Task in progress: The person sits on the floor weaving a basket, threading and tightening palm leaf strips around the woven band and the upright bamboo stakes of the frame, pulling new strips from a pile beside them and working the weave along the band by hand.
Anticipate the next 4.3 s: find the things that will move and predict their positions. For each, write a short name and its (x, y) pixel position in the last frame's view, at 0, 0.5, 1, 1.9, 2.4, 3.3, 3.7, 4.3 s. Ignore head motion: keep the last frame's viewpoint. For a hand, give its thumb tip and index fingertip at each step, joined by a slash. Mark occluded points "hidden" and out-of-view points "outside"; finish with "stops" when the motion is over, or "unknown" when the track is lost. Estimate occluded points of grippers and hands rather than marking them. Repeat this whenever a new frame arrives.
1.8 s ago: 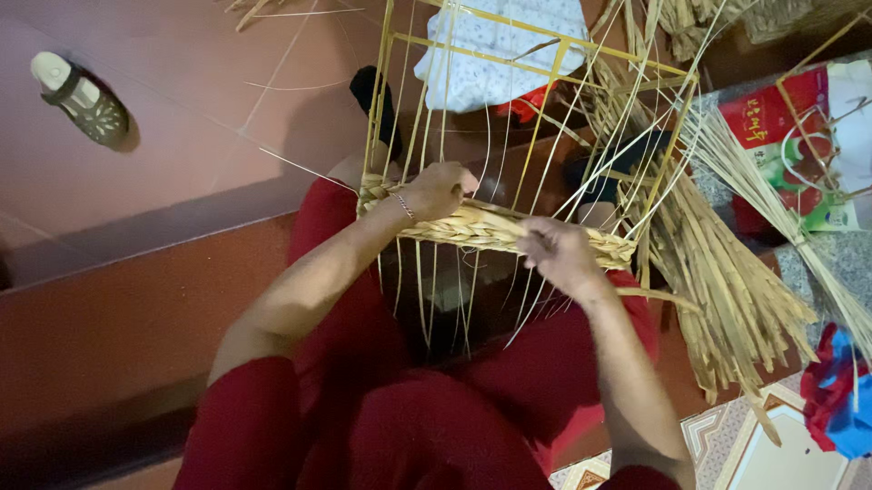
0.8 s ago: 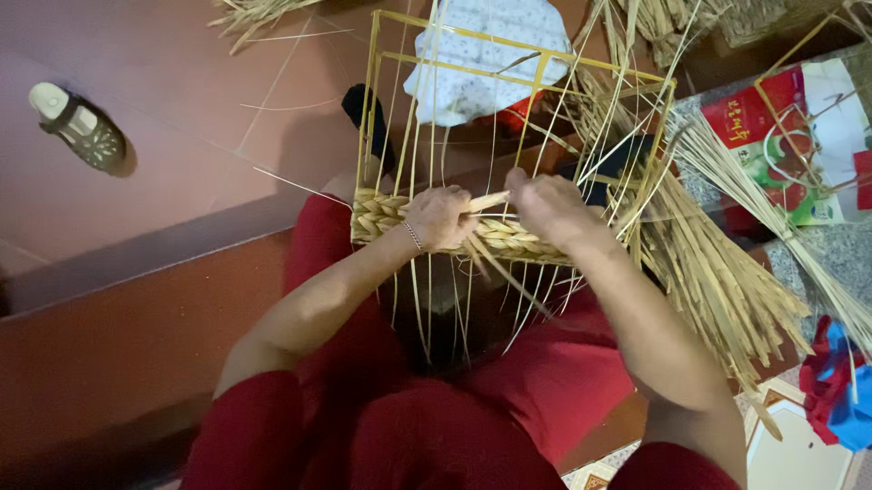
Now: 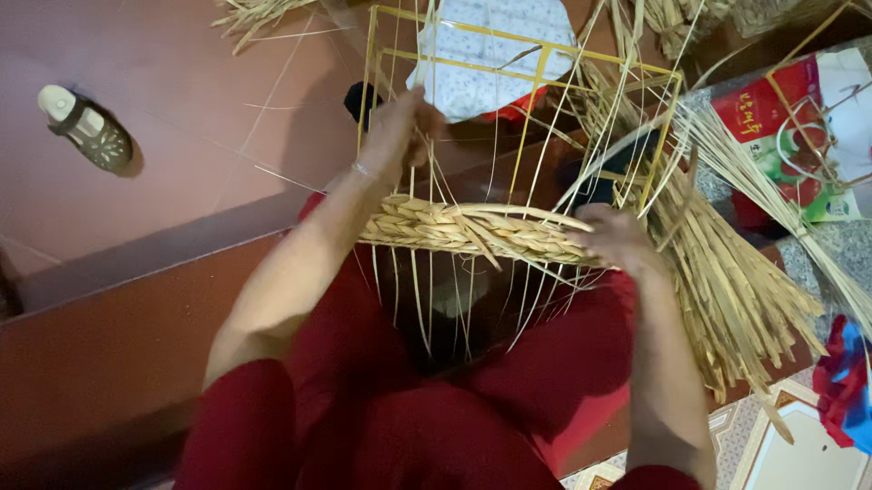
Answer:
dried palm leaf strip: (572, 225) (582, 222) (554, 251) (598, 236) (557, 171) (560, 97) (501, 145) hidden
left hand: (429, 96)/(443, 126) (459, 211)/(459, 205) (470, 203)/(465, 202) (479, 219)/(483, 207) (470, 218)/(472, 212) (480, 214)/(485, 210) (484, 214)/(473, 211) (472, 178)/(475, 151)
right hand: (563, 234)/(570, 216) (484, 226)/(495, 198) (490, 224)/(498, 227) (524, 214)/(522, 209) (565, 184)/(569, 188) (504, 207)/(505, 195) (497, 214)/(512, 214) (512, 221)/(539, 234)

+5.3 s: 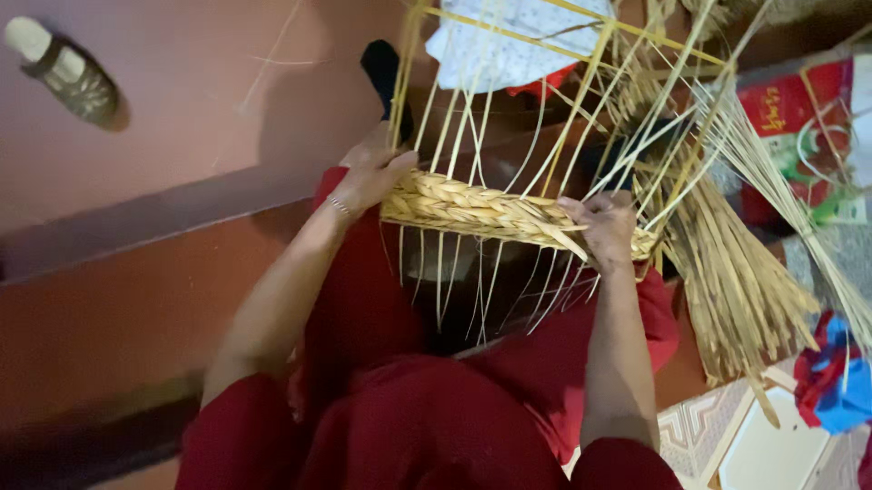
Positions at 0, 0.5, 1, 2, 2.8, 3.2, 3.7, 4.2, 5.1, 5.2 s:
yellow basket frame with woven band and stakes: (538, 143) (492, 145) (454, 122) (515, 136) (521, 147) (519, 143) stops
long dried palm leaf strip: hidden hidden (614, 295) hidden (610, 244) (604, 252) (588, 198) (593, 201) (581, 136) (583, 133)
left hand: (411, 158)/(411, 168) (354, 165)/(355, 171) (329, 141)/(338, 148) (470, 198)/(477, 186) (491, 203)/(489, 192) (479, 195)/(475, 192) (473, 205)/(467, 203) (490, 182)/(502, 146) (502, 176)/(494, 168) (503, 171)/(494, 161)
right hand: (560, 203)/(583, 213) (602, 231)/(614, 238) (655, 338)/(640, 342) unknown

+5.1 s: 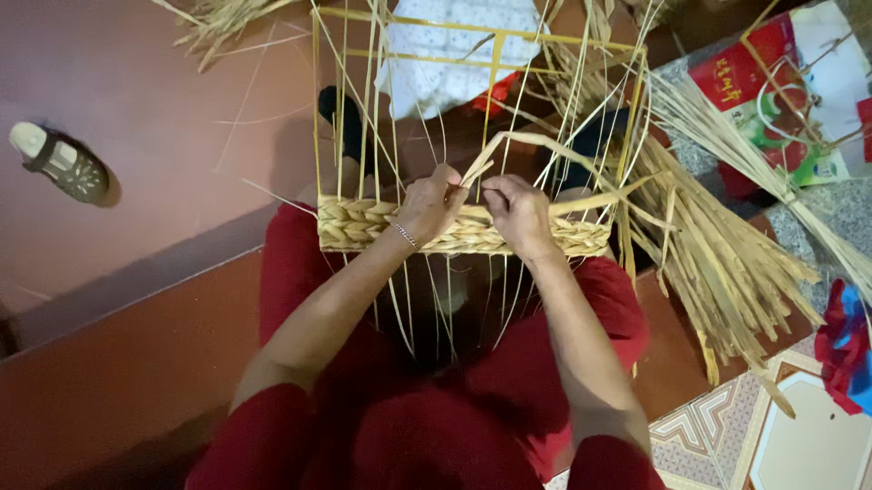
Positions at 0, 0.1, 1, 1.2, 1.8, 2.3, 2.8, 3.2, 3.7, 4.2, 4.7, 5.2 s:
long dried palm leaf strip: (531, 139) (533, 135) (483, 135) (485, 138) (569, 165) (630, 242) (586, 228) (614, 193) (581, 205) (592, 202) (615, 229) (575, 204)
left hand: (463, 190)/(453, 184) (462, 185)/(452, 177) (372, 183)/(377, 172) (319, 169)/(307, 151) (319, 189)/(319, 156) (401, 185)/(405, 174) (483, 198)/(493, 187) (481, 229)/(483, 214) (509, 212)/(488, 211) (497, 213)/(517, 194) (477, 191)/(475, 181) (490, 208)/(487, 205)
right hand: (492, 190)/(488, 179) (490, 203)/(486, 176) (513, 201)/(498, 196) (515, 194)/(500, 208) (579, 221)/(563, 220) (578, 255)/(578, 242) (566, 233)/(577, 223) (565, 184)/(563, 181) (579, 216)/(598, 215) (607, 212)/(627, 209) (664, 241)/(677, 238) (570, 232)/(583, 200)

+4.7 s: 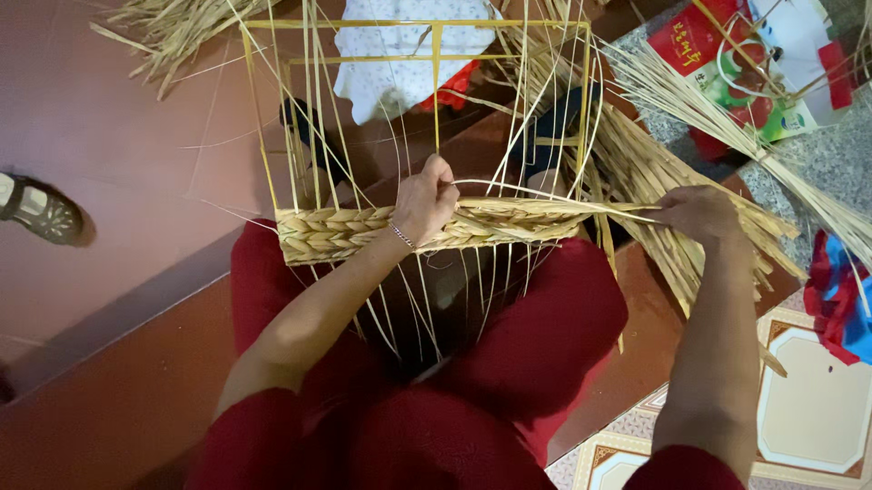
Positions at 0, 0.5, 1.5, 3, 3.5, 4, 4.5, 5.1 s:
yellow basket frame with woven band and stakes: (425, 154) (423, 155) (430, 151) (425, 153) (421, 155) (418, 155) (404, 154) (395, 149)
long dried palm leaf strip: (593, 207) (547, 187) (544, 206) (464, 99) (509, 94) (525, 112) hidden hidden
left hand: (449, 185)/(446, 175) (464, 201)/(461, 198) (463, 191)/(463, 154) (477, 195)/(479, 191) (484, 200)/(477, 201) (470, 196)/(463, 193) (460, 187)/(460, 161) (454, 188)/(452, 168)
right hand: (644, 212)/(657, 208) (545, 215)/(554, 181) (481, 219)/(503, 201) (480, 204)/(476, 202) (494, 207)/(505, 195) (502, 212)/(515, 205) (605, 211)/(611, 205) (604, 321)/(618, 317)

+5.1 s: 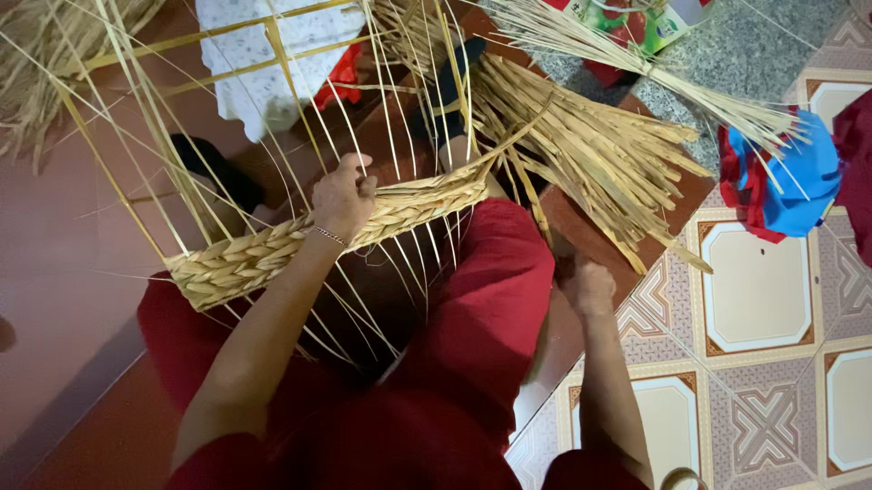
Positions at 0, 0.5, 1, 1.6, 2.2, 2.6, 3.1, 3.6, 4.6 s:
yellow basket frame with woven band and stakes: (300, 157) (304, 156) (313, 156) stops
long dried palm leaf strip: (534, 204) (590, 215) (705, 297) (209, 381) (552, 190) (563, 195) (540, 171) (354, 76) (386, 123)
left hand: (373, 179)/(364, 160) (379, 178)/(371, 162) (384, 186)/(378, 181) (390, 206)/(381, 210) (380, 190)/(373, 157) (375, 185)/(390, 159) (396, 208)/(408, 171) (389, 164)/(376, 160) (417, 176)/(412, 173)
right hand: (559, 265)/(570, 258) (647, 297)/(632, 280) (787, 259)/(826, 239) (399, 194)/(402, 186) (425, 183)/(423, 180) (450, 215)/(460, 201) (559, 170)/(572, 166) (457, 139)/(459, 142) (430, 172)/(442, 160)

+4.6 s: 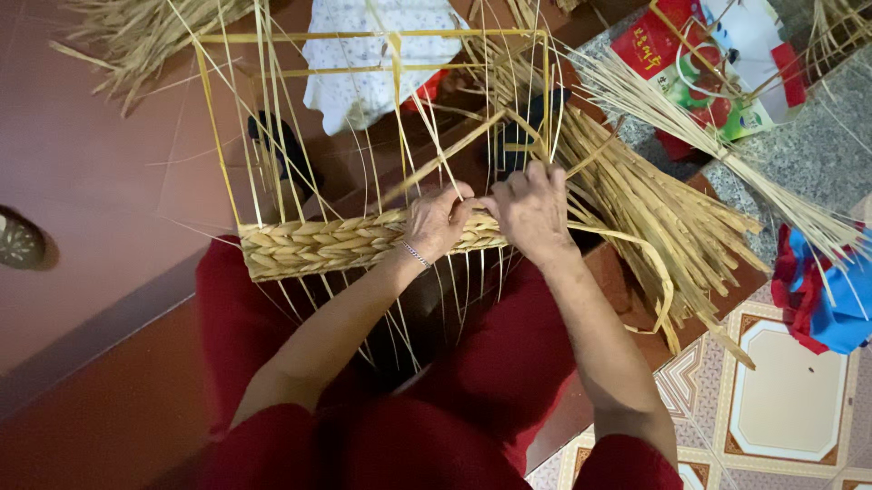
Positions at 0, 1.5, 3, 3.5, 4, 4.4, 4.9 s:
long dried palm leaf strip: (456, 147) (581, 223) (549, 122) (534, 280) (538, 75) (577, 75) (580, 112)
left hand: (471, 202)/(467, 199) (451, 199)/(451, 189) (466, 191)/(453, 178) (492, 220)/(484, 197) (481, 197)/(478, 200) (474, 209)/(471, 205) (467, 195)/(470, 176)
right hand: (487, 203)/(502, 193) (505, 245)/(510, 211) (491, 181)/(488, 184) (487, 187)/(483, 161) (523, 180)/(535, 178) (492, 202)/(511, 199) (494, 217)/(504, 199)

